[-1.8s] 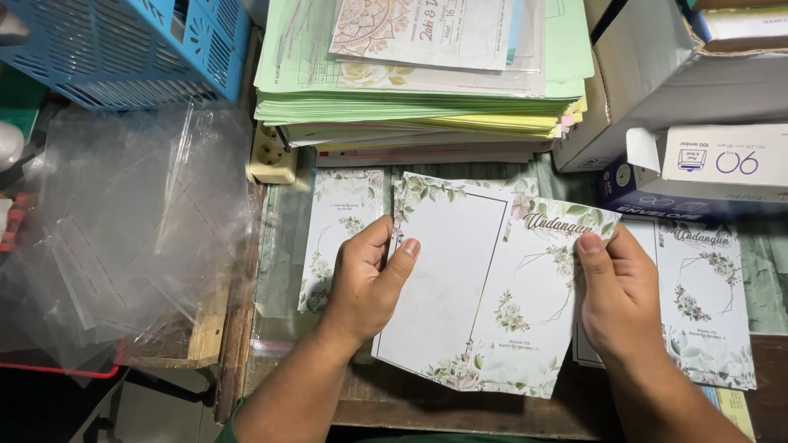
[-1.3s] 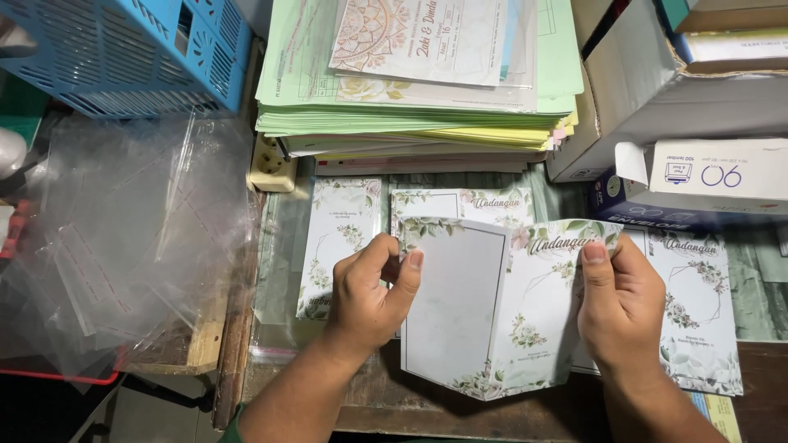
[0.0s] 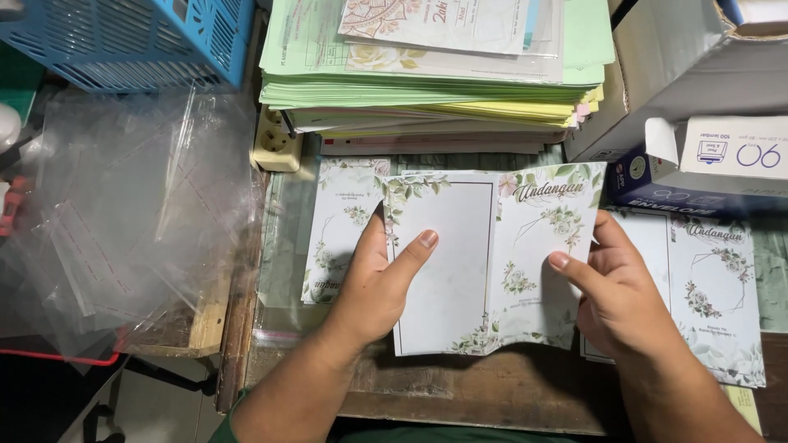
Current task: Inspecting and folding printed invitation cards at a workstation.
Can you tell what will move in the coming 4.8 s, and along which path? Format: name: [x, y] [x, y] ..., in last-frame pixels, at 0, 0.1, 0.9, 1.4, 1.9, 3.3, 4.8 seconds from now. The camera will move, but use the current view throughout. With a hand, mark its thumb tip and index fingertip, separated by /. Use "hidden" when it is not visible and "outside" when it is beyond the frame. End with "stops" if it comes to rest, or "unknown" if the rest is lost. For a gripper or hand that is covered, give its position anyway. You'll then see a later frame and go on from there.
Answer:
unfolded floral invitation card: [490, 261] [492, 267] [496, 277] [490, 270] [486, 220] [477, 246] [475, 246]
left hand: [429, 233]/[425, 197] [432, 236]/[420, 194] [457, 285]/[446, 207] [435, 261]/[428, 225] [429, 240]/[367, 159] [428, 264]/[417, 213] [465, 335]/[484, 281]
right hand: [555, 259]/[559, 215] [551, 263]/[547, 206] [546, 306]/[538, 245] [555, 288]/[552, 226] [555, 259]/[594, 182] [536, 267]/[529, 229] [542, 196]/[519, 165]

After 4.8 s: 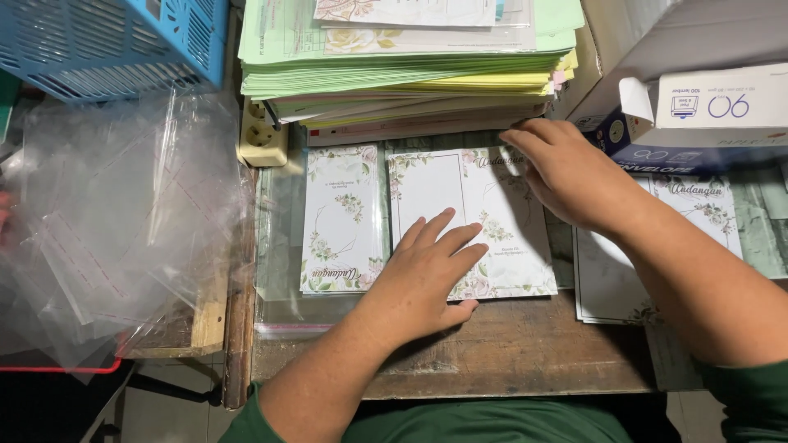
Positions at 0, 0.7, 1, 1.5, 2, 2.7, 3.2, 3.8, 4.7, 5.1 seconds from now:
floral invitation card with blue flowers inside: [342, 219] [342, 219] [342, 219] [342, 219] [342, 219] [351, 200] [342, 201] [345, 199] [499, 173] [535, 158]
clear plastic sleeve: [326, 236] [326, 236] [326, 236] [326, 236] [326, 236] [337, 221] [329, 222] [330, 220] [481, 156] [514, 150]
left hand: [467, 308]/[481, 253] [483, 263]/[443, 183] [484, 268]/[453, 185] [468, 312]/[477, 210] [468, 266]/[428, 192] [383, 238]/[354, 193] [363, 240]/[358, 213] [361, 238]/[353, 203] [402, 218]/[374, 177] [376, 187]/[376, 171]
right hand: [530, 166]/[506, 138] [522, 205]/[518, 153] [517, 210]/[508, 159] [500, 241]/[489, 188] [496, 250]/[484, 205] [499, 244]/[487, 199] [498, 246]/[486, 200] [500, 247]/[488, 202] [583, 181]/[582, 162] [606, 159]/[616, 141]

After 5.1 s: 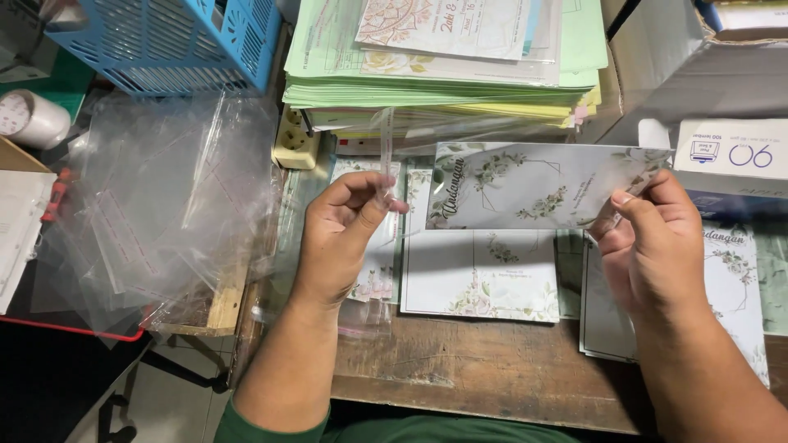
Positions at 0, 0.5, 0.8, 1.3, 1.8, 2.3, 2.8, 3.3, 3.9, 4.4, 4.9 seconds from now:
floral invitation card with blue flowers inside: [542, 187] [533, 201] [526, 203] [421, 162] [450, 158] [501, 214] [524, 226] [506, 248] [521, 219] [514, 226] [513, 171]
clear plastic sleeve: [517, 178] [509, 187] [505, 190] [524, 146] [582, 164] [472, 164] [511, 164] [363, 169] [117, 179] [171, 208] [170, 209]
left hand: [388, 199]/[390, 184] [369, 192]/[403, 166] [415, 230]/[422, 207] [329, 176]/[333, 152] [332, 191]/[338, 150] [393, 207]/[394, 182] [488, 297]/[434, 180] [480, 280]/[494, 235] [37, 257]/[21, 240] [209, 227]/[221, 197] [389, 268]/[375, 202]
right hand: [614, 195]/[625, 179] [608, 199]/[615, 185] [603, 198]/[611, 186] [636, 191]/[643, 176] [599, 196]/[622, 160] [592, 254]/[577, 207] [592, 229]/[595, 178] [573, 241]/[565, 200] [575, 224]/[568, 184] [576, 226]/[568, 189] [587, 222]/[578, 174]

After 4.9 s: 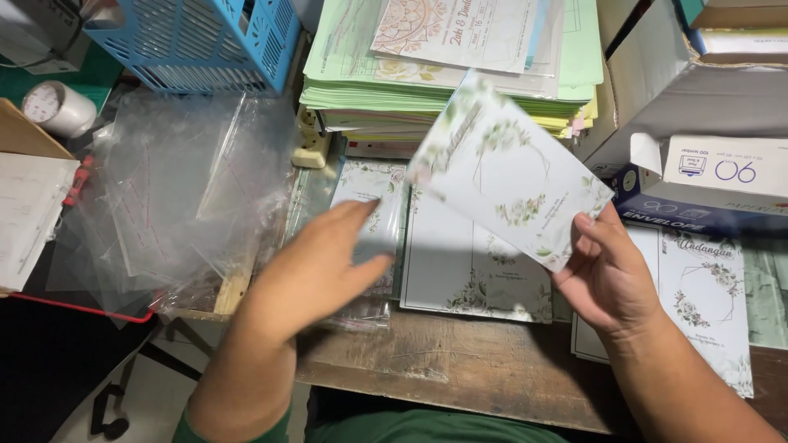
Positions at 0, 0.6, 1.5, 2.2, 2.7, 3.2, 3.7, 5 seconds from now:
floral invitation card with blue flowers inside: [508, 172] [470, 195] [480, 212] [477, 207] [484, 211] [480, 215] [483, 216] [546, 223]
left hand: [389, 258]/[379, 197] [465, 243]/[439, 193] [484, 274]/[450, 178] [400, 258]/[415, 260] [392, 244]/[421, 231] [390, 251]/[421, 239] [389, 250]/[418, 237] [463, 242]/[383, 155]
right hand: [577, 223]/[571, 180] [522, 262]/[510, 243] [499, 294]/[496, 254] [528, 238]/[522, 213] [519, 258]/[494, 236] [517, 261]/[490, 241] [515, 275]/[498, 235] [554, 267]/[555, 236]

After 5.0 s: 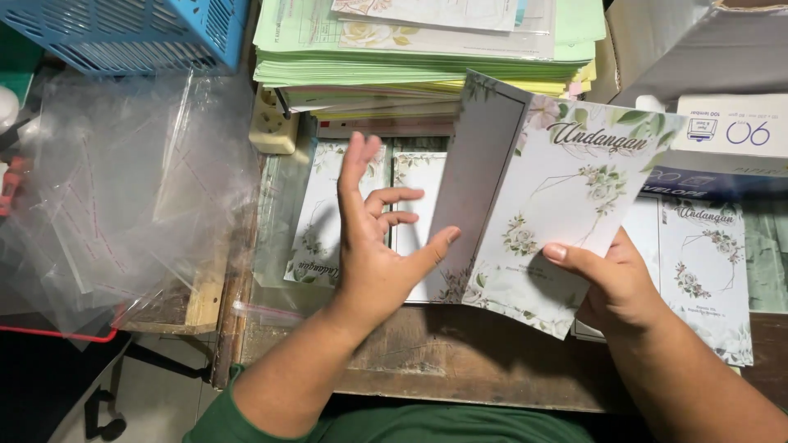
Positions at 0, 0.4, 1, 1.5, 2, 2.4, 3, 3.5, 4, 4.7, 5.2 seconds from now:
floral invitation card with blue flowers inside: [542, 203] [511, 208] [506, 184] [489, 186] [485, 199] [502, 188] [512, 207] [497, 220] [495, 218] [474, 222] [470, 225]
left hand: [454, 235]/[356, 142] [438, 221]/[434, 187] [398, 195]/[373, 237] [404, 188]/[386, 219] [413, 196]/[395, 227] [394, 202]/[392, 169] [456, 248]/[455, 176] [435, 226]/[434, 169] [427, 223]/[428, 165] [420, 219]/[393, 161] [417, 224]/[394, 175]
right hand: [553, 252]/[551, 216] [546, 254]/[539, 219] [610, 195]/[606, 232] [586, 186]/[583, 215] [560, 206]/[560, 218] [609, 203]/[593, 157] [579, 232]/[556, 164] [559, 225]/[551, 164] [546, 229]/[552, 161] [527, 231]/[545, 161] [522, 235]/[513, 200]

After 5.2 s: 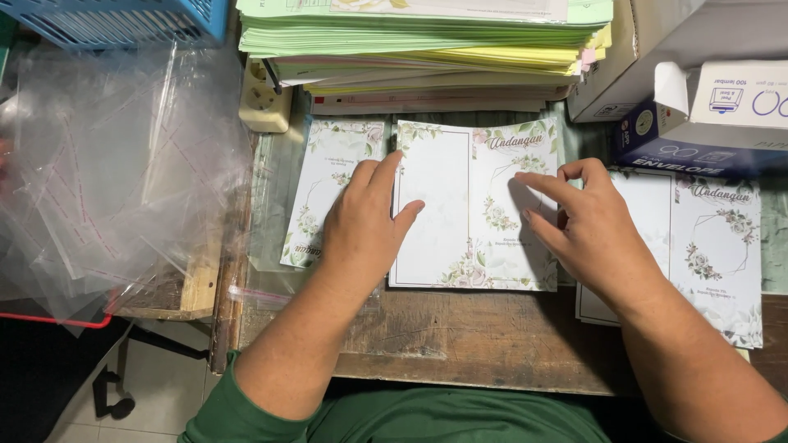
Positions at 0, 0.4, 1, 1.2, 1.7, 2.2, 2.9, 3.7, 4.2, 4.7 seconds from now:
floral invitation card with blue flowers inside: [474, 206] [470, 207] [470, 207] [470, 207] [470, 207] [470, 207] [473, 203] [487, 242] [536, 306] [519, 324]
stack of unfolded floral invitation cards: [474, 213] [474, 213] [474, 213] [474, 213] [474, 213] [474, 213] [473, 205] [489, 235] [544, 292] [522, 311]
left hand: [419, 205]/[394, 153] [471, 301]/[483, 245] [468, 298]/[466, 258] [469, 289]/[460, 263] [465, 290]/[470, 251] [466, 286]/[470, 244] [465, 287]/[469, 246] [452, 225]/[450, 201] [442, 312]/[433, 285] [441, 325]/[416, 287]
right hand: [529, 215]/[520, 179] [523, 219]/[517, 186] [506, 228]/[502, 186] [484, 214]/[472, 159] [458, 146]/[467, 122] [461, 146]/[469, 123] [457, 144]/[477, 109] [521, 210]/[515, 172] [586, 320]/[600, 298] [556, 326]/[597, 313]

